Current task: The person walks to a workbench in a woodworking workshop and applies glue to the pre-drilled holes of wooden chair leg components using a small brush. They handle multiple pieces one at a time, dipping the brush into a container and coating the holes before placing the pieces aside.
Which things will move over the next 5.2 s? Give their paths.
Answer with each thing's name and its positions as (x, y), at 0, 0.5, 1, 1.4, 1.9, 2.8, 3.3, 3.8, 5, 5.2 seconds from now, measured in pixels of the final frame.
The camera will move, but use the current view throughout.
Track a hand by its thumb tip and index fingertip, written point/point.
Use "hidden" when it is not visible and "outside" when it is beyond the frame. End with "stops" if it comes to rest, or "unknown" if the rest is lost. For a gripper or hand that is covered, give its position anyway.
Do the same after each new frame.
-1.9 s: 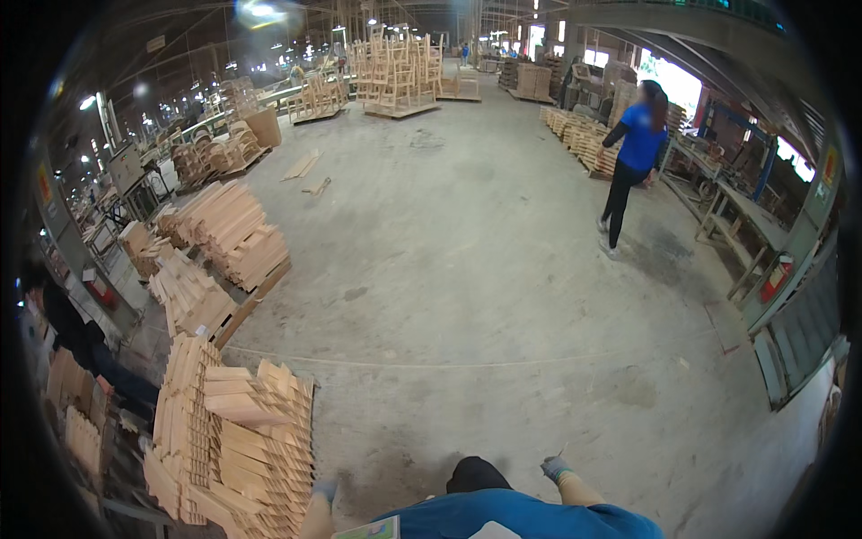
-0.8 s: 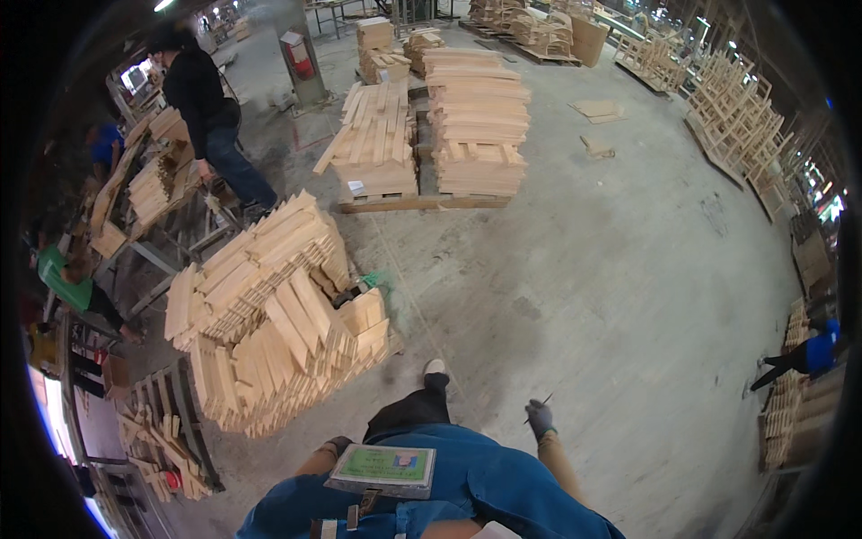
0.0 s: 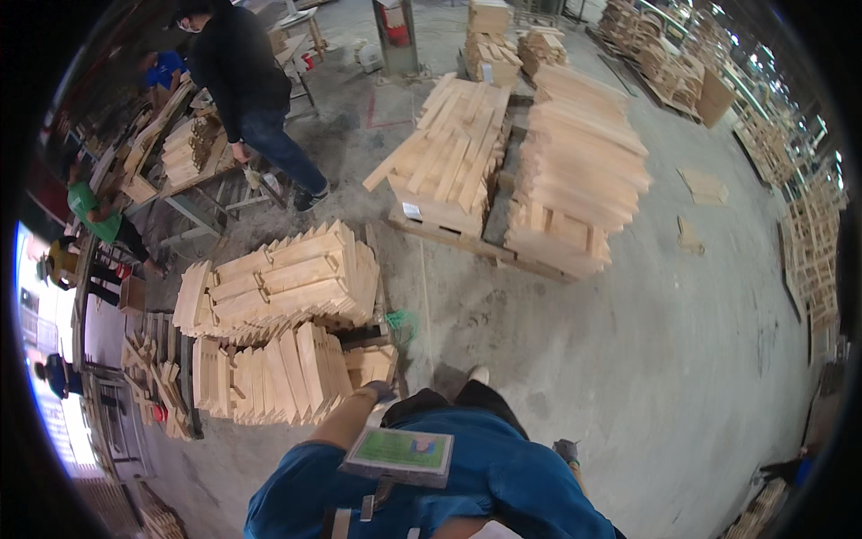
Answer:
thin glue brush: (527, 378) (546, 269) (459, 203) (405, 166) (379, 180) (435, 159) (435, 148) (392, 118) (374, 59) (373, 53)
long wooden slat: (393, 160) (393, 160) (393, 160) (393, 160) (405, 163) (425, 159) (425, 159) (425, 159) hidden hidden
left hand: (405, 395)/(395, 392) (365, 311)/(356, 305) (322, 237)/(307, 238) (320, 293)/(312, 311) (351, 282)/(342, 302) (323, 206)/(325, 215) (300, 172)/(303, 176) (291, 136)/(294, 136) (317, 88)/(319, 92) (319, 86)/(320, 91)
right hand: (552, 442)/(555, 446) (530, 276)/(535, 272) (478, 214)/(484, 207) (411, 176)/(406, 168) (391, 180)/(389, 181) (432, 167)/(432, 165) (423, 153)/(430, 152) (385, 117)/(395, 118) (393, 59)/(397, 59) (366, 58)/(370, 60)

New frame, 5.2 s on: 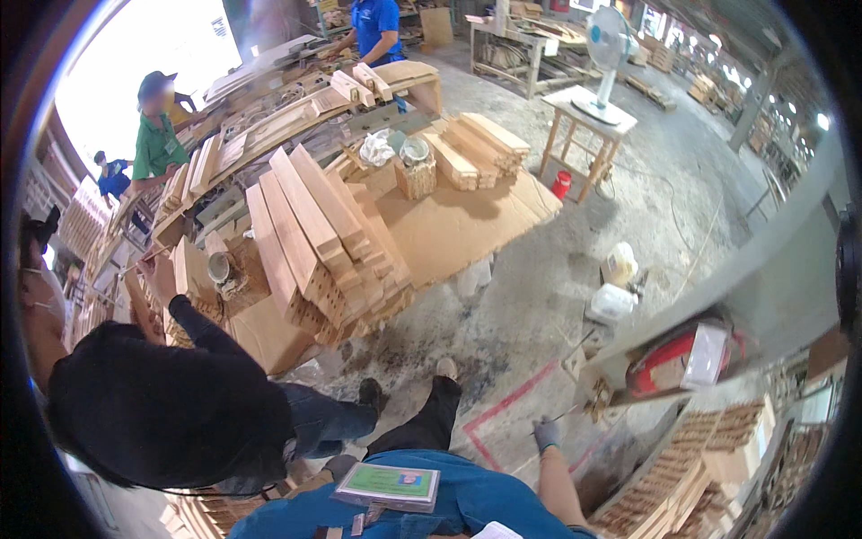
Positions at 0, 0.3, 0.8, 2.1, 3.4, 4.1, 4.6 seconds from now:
thin glue brush: (555, 418) hidden hidden (417, 54) (354, 81) (371, 74) (415, 134)
pair of wooden chair parts: (352, 88) (352, 88) (352, 88) (352, 88) (351, 90) (374, 67) (383, 68)
left hand: (368, 451)/(365, 452) (396, 384)/(392, 391) (416, 331)/(416, 333) (308, 192)/(282, 179) (306, 193)/(284, 173) (305, 194)/(281, 179) (295, 233)/(274, 246)
right hand: (532, 422)/(540, 420) (538, 401)/(547, 398) (586, 302)/(594, 298) (395, 72)/(401, 57) (336, 94)/(346, 86) (364, 91)/(368, 78) (401, 137)/(392, 136)

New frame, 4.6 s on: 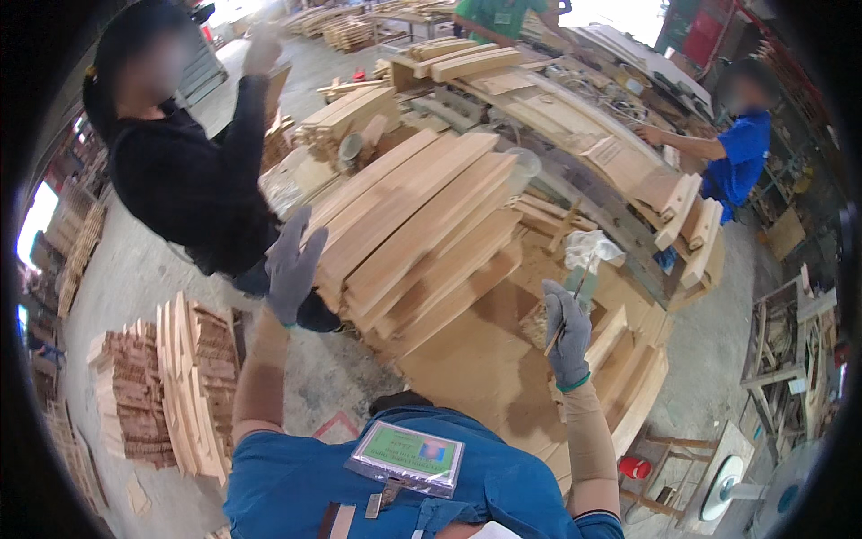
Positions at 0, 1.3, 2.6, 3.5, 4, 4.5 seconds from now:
thin glue brush: (564, 318) hidden (614, 363) (588, 346) (603, 342) (601, 378)
pair of long drilled chair legs: (431, 232) (509, 308) (430, 322) (414, 327) (456, 338) (471, 360)
left hand: (323, 232)/(311, 215) (511, 309)/(523, 302) (415, 360)/(436, 330) (393, 370)/(418, 327) (433, 377)/(462, 328) (434, 403)/(474, 350)
right hand: (551, 300)/(550, 284) (532, 409)/(552, 380) (618, 361)/(617, 356) (594, 344)/(593, 344) (615, 352)/(611, 350) (603, 379)/(604, 379)

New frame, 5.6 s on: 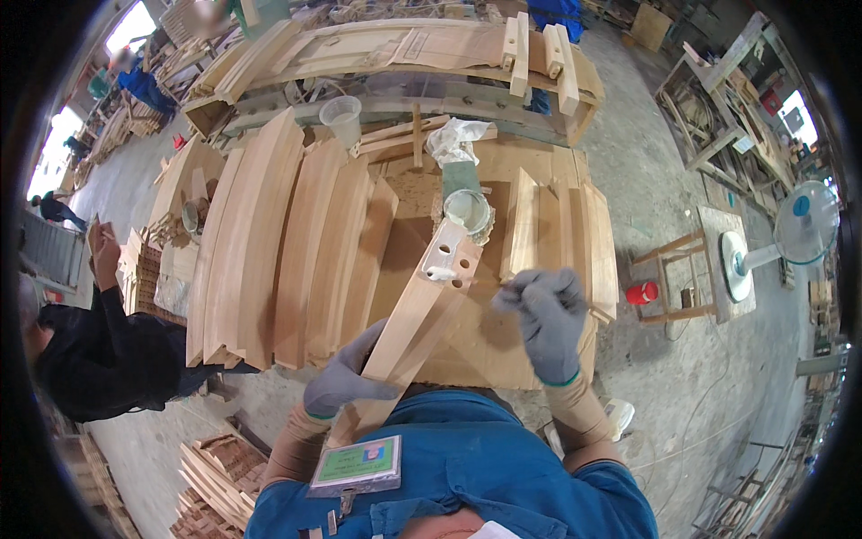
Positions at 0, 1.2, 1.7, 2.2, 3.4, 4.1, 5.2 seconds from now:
thin glue brush: (509, 287) (509, 186) (565, 265) (533, 287) (531, 223) (501, 224) (514, 252)
pair of long drilled chair legs: (408, 327) (416, 320) (393, 319) (402, 326) (366, 315) (353, 302) (386, 308)
left hand: (399, 397)/(399, 322) (401, 400)/(404, 326) (385, 399)/(386, 327) (390, 413)/(389, 335) (364, 392)/(358, 330) (360, 373)/(344, 317) (381, 390)/(367, 329)
right hand: (530, 286)/(537, 286) (487, 207)/(507, 210) (544, 256)/(554, 262) (515, 291)/(530, 288) (510, 217)/(513, 220) (507, 219)/(505, 220) (517, 259)/(533, 257)

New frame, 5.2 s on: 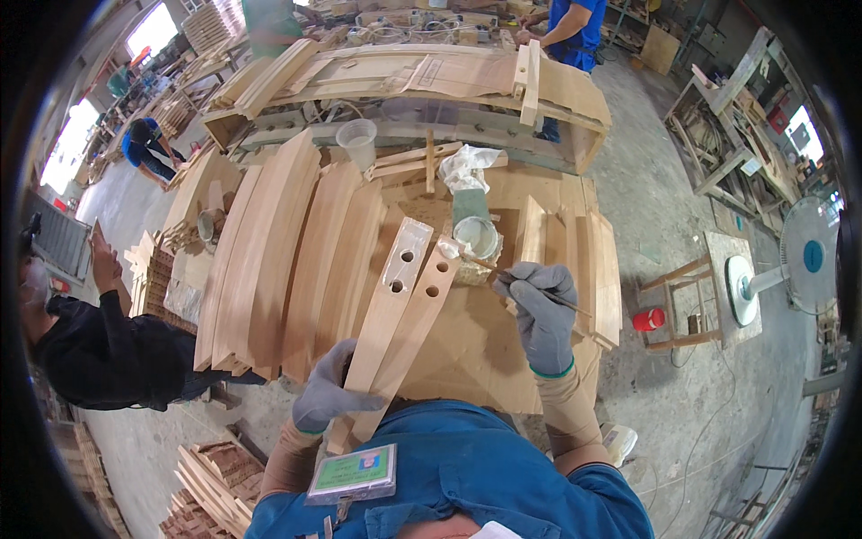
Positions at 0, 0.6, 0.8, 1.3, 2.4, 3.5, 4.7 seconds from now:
thin glue brush: (519, 279) (531, 282) (532, 241) (513, 210) (538, 317) (543, 340) hidden
pair of long drilled chair legs: (395, 327) (393, 334) (397, 337) (391, 340) (383, 346) (387, 342) (560, 122)
left hand: (385, 405)/(375, 346) (384, 410)/(375, 353) (387, 411)/(380, 351) (382, 415)/(374, 355) (374, 428)/(373, 368) (381, 423)/(374, 359) (564, 197)/(563, 172)
right hand: (521, 286)/(537, 285) (540, 274)/(544, 276) (486, 256)/(501, 263) (478, 232)/(499, 237) (530, 308)/(541, 313) (510, 333)/(529, 337) (556, 228)/(561, 198)

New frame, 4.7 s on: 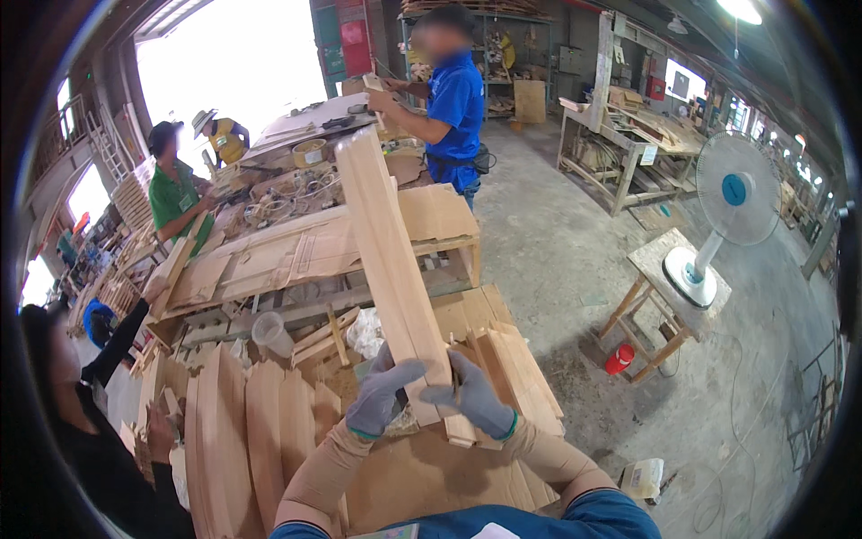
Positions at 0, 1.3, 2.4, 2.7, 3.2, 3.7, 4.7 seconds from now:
thin glue brush: hidden (572, 384) (500, 445) (470, 466) (448, 422) (429, 399) (418, 440)
pair of long drilled chair legs: (400, 286) (438, 229) stops
pair of short drilled chair parts: (525, 381) (525, 381) (472, 468) (450, 476) (317, 479) (287, 494) (331, 495)
left hand: (416, 364)/(416, 334) (472, 402)/(483, 404) (438, 524)/(458, 504) (441, 513)/(435, 478) (343, 515)/(334, 487) (314, 538)/(307, 508) outside/(336, 490)
right hand: (423, 391)/(428, 353) (548, 385)/(562, 370) (506, 459)/(508, 427) (436, 479)/(447, 440) (442, 418)/(436, 408) (414, 397)/(416, 397) (430, 427)/(419, 432)

